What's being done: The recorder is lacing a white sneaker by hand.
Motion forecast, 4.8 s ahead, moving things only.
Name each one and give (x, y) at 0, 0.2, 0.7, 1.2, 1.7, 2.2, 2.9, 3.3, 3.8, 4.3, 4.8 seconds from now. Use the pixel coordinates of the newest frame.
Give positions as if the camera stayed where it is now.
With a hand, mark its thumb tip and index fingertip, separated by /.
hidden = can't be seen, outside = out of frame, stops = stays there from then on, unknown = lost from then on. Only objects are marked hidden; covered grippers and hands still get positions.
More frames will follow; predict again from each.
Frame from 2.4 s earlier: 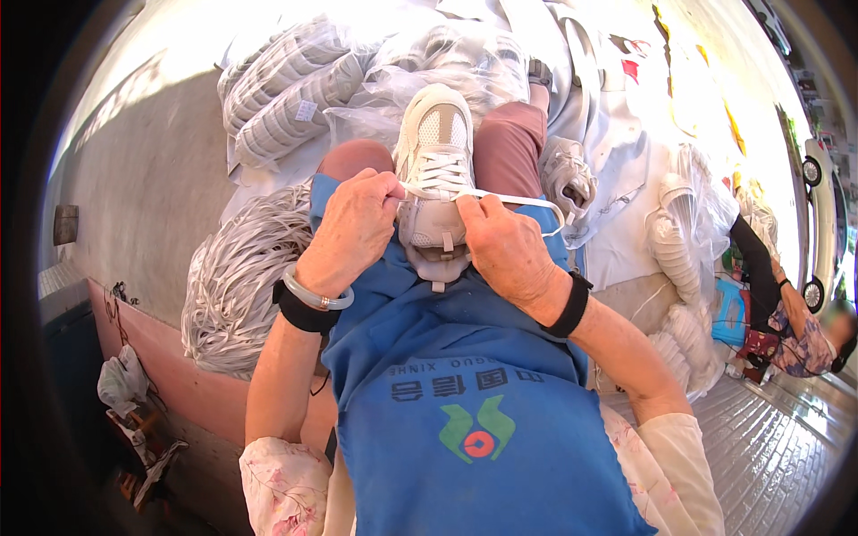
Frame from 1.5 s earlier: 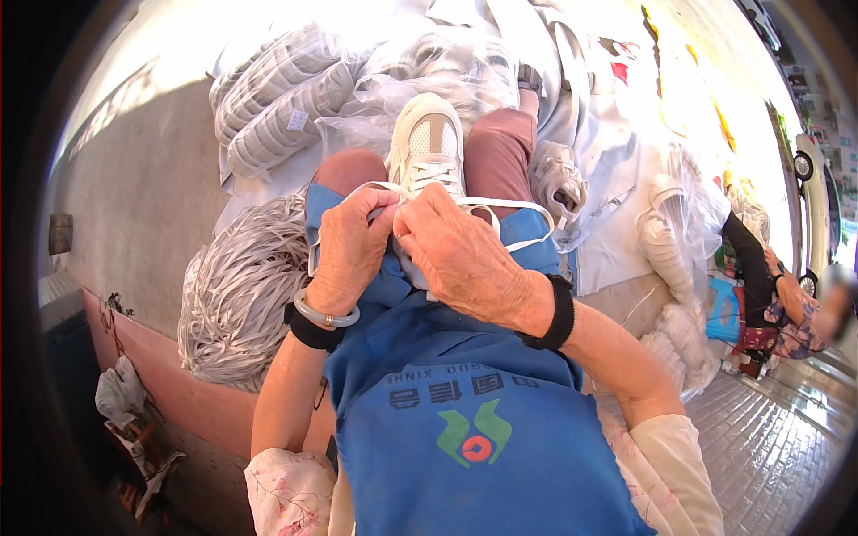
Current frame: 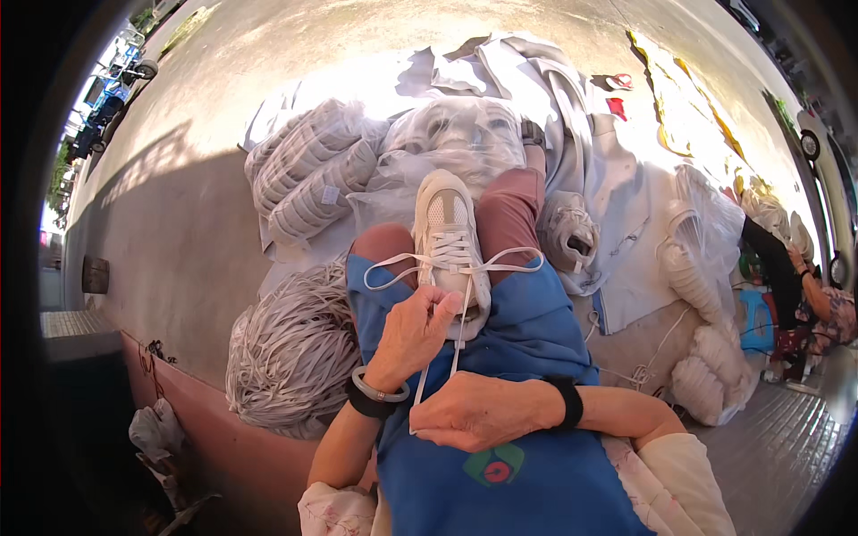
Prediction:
white laced sneaker upper: (448, 248) (462, 254) (458, 251) (462, 256) stops
flat white shoelace: (446, 259) (464, 265) (461, 266) (462, 270) (462, 273) (460, 274) (465, 271) (460, 271) stops
left hand: (453, 290)/(446, 292) (477, 299)/(484, 321) (557, 361)/(561, 389) (316, 296)/(327, 321) (243, 305)/(255, 310) (283, 301)/(286, 272) (213, 320)/(215, 297) (430, 274)/(428, 277) (439, 291)/(434, 284) (398, 294)/(403, 280) (417, 305)/(420, 298)
right hand: (432, 439)/(444, 429) (433, 448)/(437, 438) (466, 297)/(447, 313) (539, 301)/(527, 318) (552, 298)/(544, 311) (582, 338)/(577, 353) (621, 263)/(622, 285) (581, 286)/(581, 273) (500, 300)/(503, 291) (544, 276)/(542, 273) (488, 292)/(484, 275)

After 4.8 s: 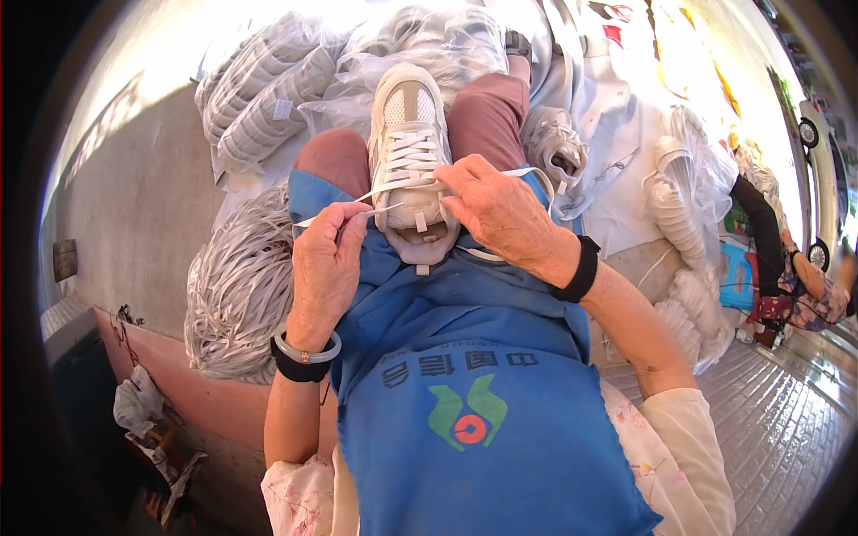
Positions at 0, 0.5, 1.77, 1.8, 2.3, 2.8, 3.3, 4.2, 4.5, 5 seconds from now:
left hand: (362, 220)/(366, 211) (360, 198)/(359, 194) (375, 187)/(372, 185) (374, 187)/(370, 182) (379, 215)/(372, 188) (379, 204)/(386, 189) (435, 203)/(436, 203) (434, 198)/(434, 188) (433, 196)/(425, 195) (289, 284)/(313, 307)
right hand: (449, 201)/(445, 179) (501, 197)/(496, 195) (492, 253)/(496, 246) (494, 254)/(496, 246) (491, 246)/(489, 238) (471, 187)/(472, 192) (469, 175)/(466, 180) (455, 205)/(456, 197) (469, 186)/(467, 178) (381, 256)/(369, 233)

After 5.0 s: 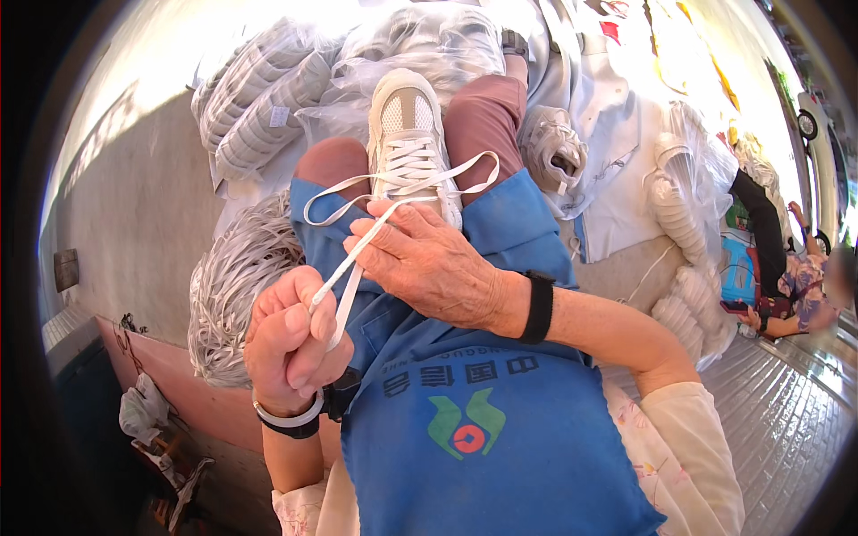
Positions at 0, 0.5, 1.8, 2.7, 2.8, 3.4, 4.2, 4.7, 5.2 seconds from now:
white laced sneaker upper: (410, 158) (395, 176) (411, 172) (396, 170) (400, 169) (407, 171) stops
flat white shoelace: (409, 181) (396, 195) (413, 187) (397, 190) (403, 187) (406, 187) (411, 187) stops
left hand: (289, 307)/(313, 327) (135, 297)/(133, 288) (379, 217)/(375, 225) (320, 204)/(321, 184) (347, 211)/(349, 189) (367, 226)/(367, 222) (363, 209)/(364, 207) (362, 209)/(356, 206) (380, 198)/(374, 200)
right hand: (380, 268)/(367, 247) (538, 196)/(507, 225) (461, 192)/(463, 192) (458, 225)/(468, 209) (459, 231)/(470, 220) (489, 208)/(491, 208) (501, 231)/(494, 219) (471, 205)/(471, 203) (449, 206)/(457, 191)

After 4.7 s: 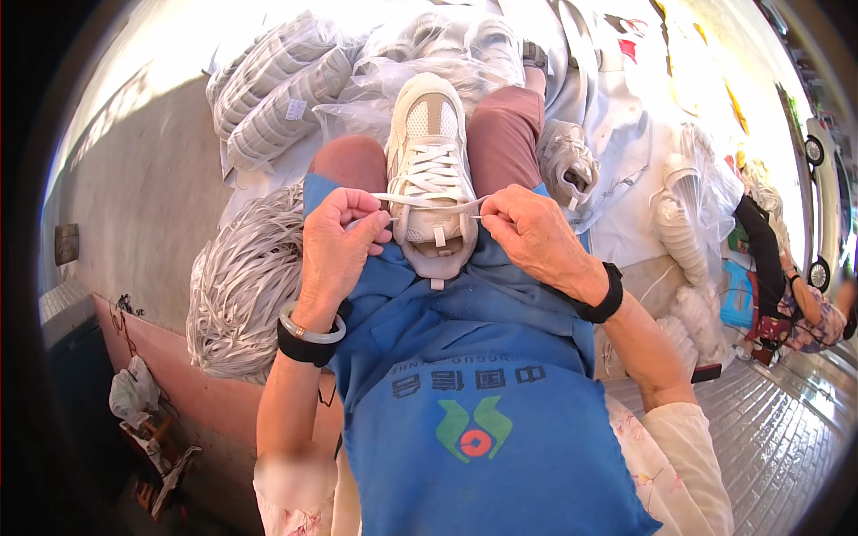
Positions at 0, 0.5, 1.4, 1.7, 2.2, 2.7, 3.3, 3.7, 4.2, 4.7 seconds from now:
left hand: (383, 210)/(377, 207) (402, 201)/(395, 202) (409, 201)/(397, 204) (362, 200)/(356, 199) (373, 259)/(366, 246) (356, 221)/(357, 211) (383, 222)/(385, 212) (386, 210)/(390, 200) (385, 219)/(394, 209) (394, 213)/(395, 213)
right hand: (493, 216)/(493, 214) (471, 215)/(480, 201) (488, 201)/(502, 214) (481, 201)/(491, 202) (493, 263)/(499, 231) (522, 209)/(523, 200) (498, 180)/(496, 169) (508, 243)/(506, 227) (506, 227)/(500, 217) (478, 203)/(478, 196)

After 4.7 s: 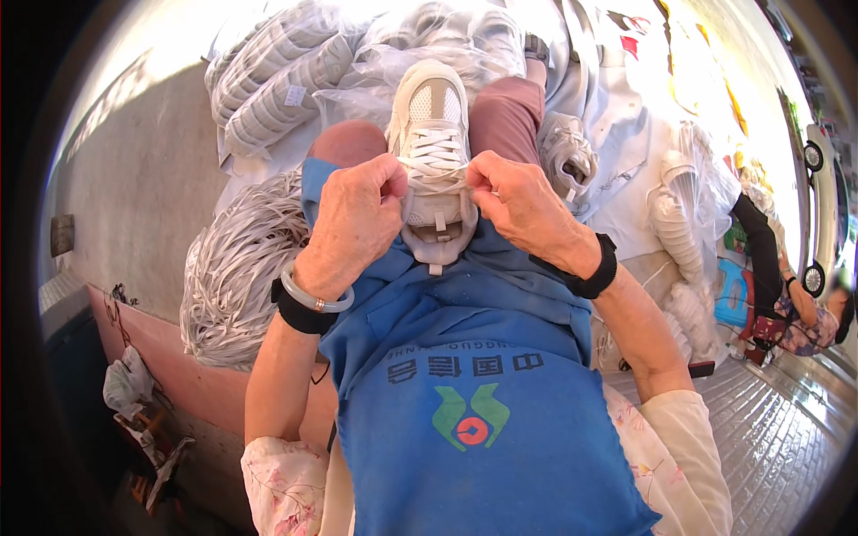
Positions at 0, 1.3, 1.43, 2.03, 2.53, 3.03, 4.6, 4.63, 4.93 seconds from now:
white laced sneaker upper: (432, 161) (430, 161) (432, 162) (425, 139) (423, 167) (416, 158) (416, 146) (415, 145) (435, 132)
flat white shoelace: (434, 158) (432, 164) (435, 162) (428, 139) (410, 165) (408, 159) (432, 132) (431, 131) (433, 113)
white unlaced sneaker upper: hidden hidden hidden hidden hidden hidden (335, 137) (343, 137) (323, 124)
left hand: (390, 196)/(391, 196) (397, 209)/(392, 186) (397, 205)/(399, 184) (408, 177)/(405, 172) (355, 119)/(351, 114) (350, 170)/(351, 175) (330, 224)/(323, 218) (334, 231)/(323, 227) (316, 196)/(315, 197)
right hand: (475, 188)/(476, 181) (474, 206)/(475, 198) (471, 214)/(470, 206) (413, 190)/(421, 188) (435, 121)/(438, 116) (446, 196)/(447, 168) (440, 193)/(457, 152) (441, 192)/(458, 152) (494, 159)/(487, 135)

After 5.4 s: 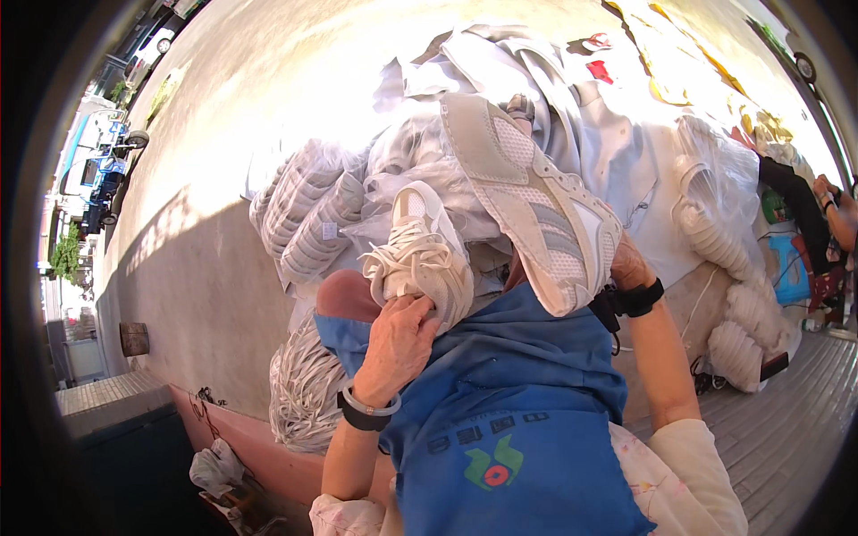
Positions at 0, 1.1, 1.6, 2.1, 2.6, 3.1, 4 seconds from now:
white laced sneaker upper: (422, 261) (435, 239) (442, 239) (417, 239) (409, 250) (403, 257) (412, 240)
white unlaced sneaker upper: (539, 208) (416, 271) (415, 273) (412, 293) (397, 308) (392, 312) (408, 300)
left hand: (433, 321)/(428, 307) (424, 330)/(410, 281) (419, 329)/(406, 286) (410, 355)/(399, 310) (414, 366)/(388, 323) (417, 371)/(383, 325) (416, 354)/(404, 312)
right hand: (562, 240)/(547, 214) (458, 301)/(447, 260) (438, 301)/(426, 267) (519, 179)/(533, 178) (527, 192)/(525, 192) (512, 184)/(511, 185) (501, 203)/(506, 183)

